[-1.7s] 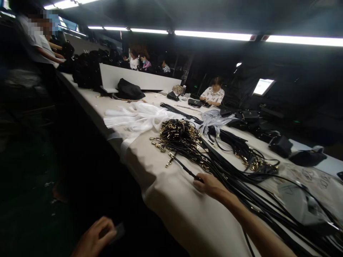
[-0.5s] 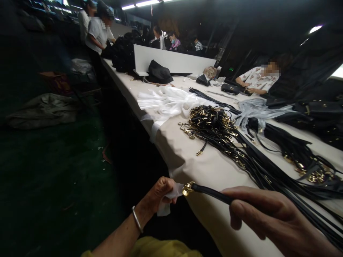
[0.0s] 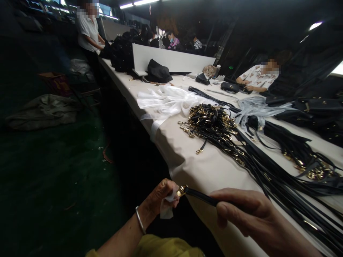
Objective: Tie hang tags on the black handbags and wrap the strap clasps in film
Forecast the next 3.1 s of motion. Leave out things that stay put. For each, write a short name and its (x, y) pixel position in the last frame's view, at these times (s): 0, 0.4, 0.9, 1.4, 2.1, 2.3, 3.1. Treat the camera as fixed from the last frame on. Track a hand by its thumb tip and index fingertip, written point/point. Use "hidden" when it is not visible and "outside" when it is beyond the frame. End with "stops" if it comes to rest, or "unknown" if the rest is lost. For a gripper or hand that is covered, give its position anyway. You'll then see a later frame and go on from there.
black strap with gold clasps: (206, 199) (203, 201) (227, 204) (207, 205) (202, 221) (202, 211) (206, 217)
translucent film sleeve: (168, 204) (174, 204) (187, 203) (184, 209) (187, 212) (194, 211) (198, 215)
left hand: (169, 185)/(171, 197) (174, 192)/(180, 201) (189, 199)/(188, 204) (190, 203)/(191, 204) (191, 206)/(188, 207) (197, 208)/(191, 205) (198, 225)/(196, 217)
right hand: (215, 206)/(204, 202) (206, 207)/(200, 206) (194, 205)/(188, 197) (200, 204)/(196, 205) (212, 230)/(202, 218) (207, 214)/(202, 210) (207, 218)/(208, 214)

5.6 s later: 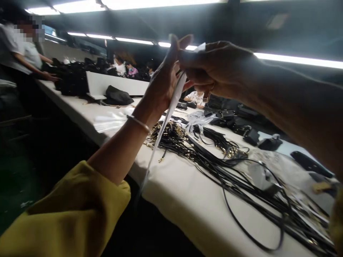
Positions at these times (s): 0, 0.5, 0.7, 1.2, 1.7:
black strap with gold clasps: (171, 107) (203, 169) (211, 185) (226, 216) (230, 197)
translucent film sleeve: (169, 116) (201, 172) (210, 187) (226, 216) (230, 197)

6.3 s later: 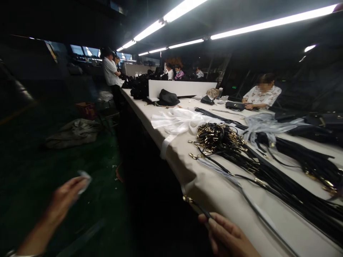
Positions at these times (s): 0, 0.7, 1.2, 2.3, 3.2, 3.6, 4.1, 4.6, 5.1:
black strap with gold clasps: hidden (267, 231) (259, 225) (238, 214) (216, 221) (223, 233) (224, 233) (224, 234) (229, 242)
translucent film sleeve: hidden (203, 231) (226, 225) (198, 208) (209, 225) (205, 223) (209, 221) (205, 242) (212, 228)

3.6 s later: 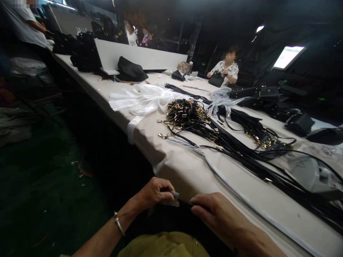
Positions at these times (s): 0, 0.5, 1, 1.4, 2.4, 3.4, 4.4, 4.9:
black strap with gold clasps: (188, 203) (188, 204) (188, 205) (192, 212) (184, 212) (159, 191) (168, 146) (165, 107)
translucent film sleeve: (173, 200) (176, 198) (172, 218) (178, 204) (185, 207) (123, 206) (111, 183) (104, 142)
left hand: (173, 198)/(174, 197) (179, 200)/(179, 199) (185, 214)/(188, 210) (185, 215)/(183, 206) (190, 225)/(179, 208) (123, 184)/(126, 190) (100, 151)/(100, 159) (98, 124)/(98, 131)
right hand: (193, 209)/(192, 216) (191, 212)/(191, 211) (199, 213)/(190, 210) (197, 202)/(190, 223) (187, 210)/(190, 216) (169, 197)/(169, 200) (242, 142)/(246, 147) (286, 21)/(267, 52)

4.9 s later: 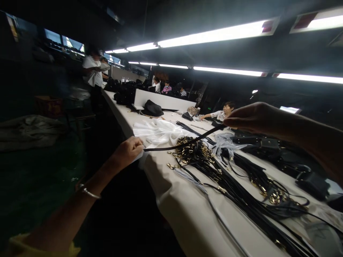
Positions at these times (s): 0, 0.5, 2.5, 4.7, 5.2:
black strap with gold clasps: (185, 144) (179, 132) (228, 193) (206, 178) (206, 178)
translucent film sleeve: (141, 158) hidden (228, 193) (206, 178) (206, 178)
translucent film sleeve: hidden hidden hidden (138, 140) (143, 149)
right hand: (231, 126)/(233, 129) (212, 56)/(208, 67) (245, 204)/(241, 201) (196, 176)/(196, 175) (197, 175)/(195, 173)

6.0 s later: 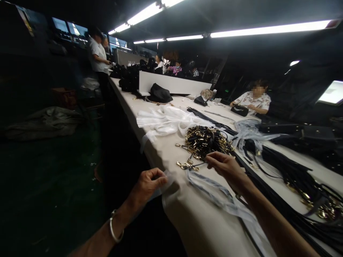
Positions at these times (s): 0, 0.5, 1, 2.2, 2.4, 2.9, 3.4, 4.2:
black strap with gold clasps: (208, 162) (220, 228) (211, 240) (205, 233) (202, 240) (193, 234) (191, 233) (207, 232)
translucent film sleeve: (161, 187) (161, 231) (156, 242) (166, 244) (165, 246) (177, 230) (186, 232) (172, 239)
left hand: (168, 177)/(164, 181) (172, 205)/(170, 210) (165, 215)/(168, 218) (181, 232)/(181, 232) (180, 232)/(184, 231) (192, 240)/(188, 239) (187, 240)/(183, 237) (182, 231)/(179, 234)
right hand: (205, 158)/(204, 161) (225, 230)/(223, 238) (217, 247)/outside (206, 238)/(206, 248) (202, 239)/(203, 250) (186, 241)/(182, 240) (188, 234)/(194, 243) (217, 234)/(221, 245)

